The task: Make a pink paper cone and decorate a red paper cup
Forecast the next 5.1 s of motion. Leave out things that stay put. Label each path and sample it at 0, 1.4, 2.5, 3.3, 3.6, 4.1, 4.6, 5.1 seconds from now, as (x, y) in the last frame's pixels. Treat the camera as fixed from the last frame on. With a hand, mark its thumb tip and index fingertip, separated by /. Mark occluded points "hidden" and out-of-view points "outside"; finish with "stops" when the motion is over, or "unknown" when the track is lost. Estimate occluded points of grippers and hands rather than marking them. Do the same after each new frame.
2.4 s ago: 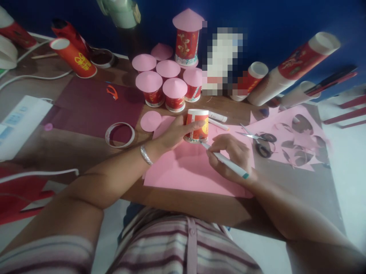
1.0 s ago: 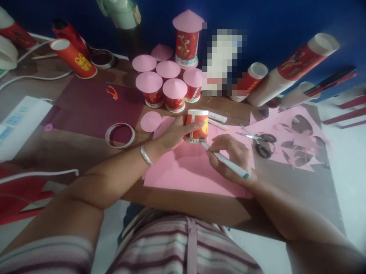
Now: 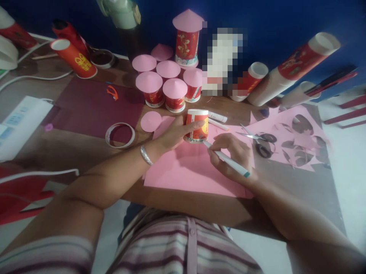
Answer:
left hand: (206, 121)/(203, 126) (206, 121)/(201, 123) (208, 125)/(203, 126) (208, 126)/(204, 125) (208, 126)/(205, 125) (207, 124)/(203, 126) (203, 119)/(202, 117) (199, 117)/(201, 111)

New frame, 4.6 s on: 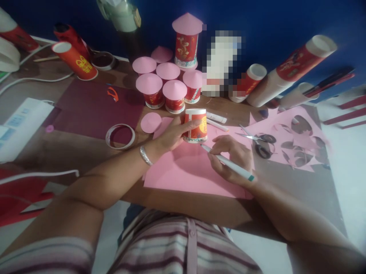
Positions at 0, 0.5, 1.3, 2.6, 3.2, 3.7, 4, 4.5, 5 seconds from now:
white marker with teal end: (228, 163) (229, 162) (220, 149) (231, 159) (227, 159) stops
left hand: (202, 120)/(201, 118) (198, 118)/(200, 112) (194, 112)/(201, 109) (197, 120)/(201, 115) (201, 123)/(201, 119) (202, 124)/(201, 122) stops
right hand: (210, 153)/(213, 157) (212, 153)/(211, 155) (209, 145)/(204, 141) (213, 148)/(216, 150) (211, 150)/(213, 152) stops

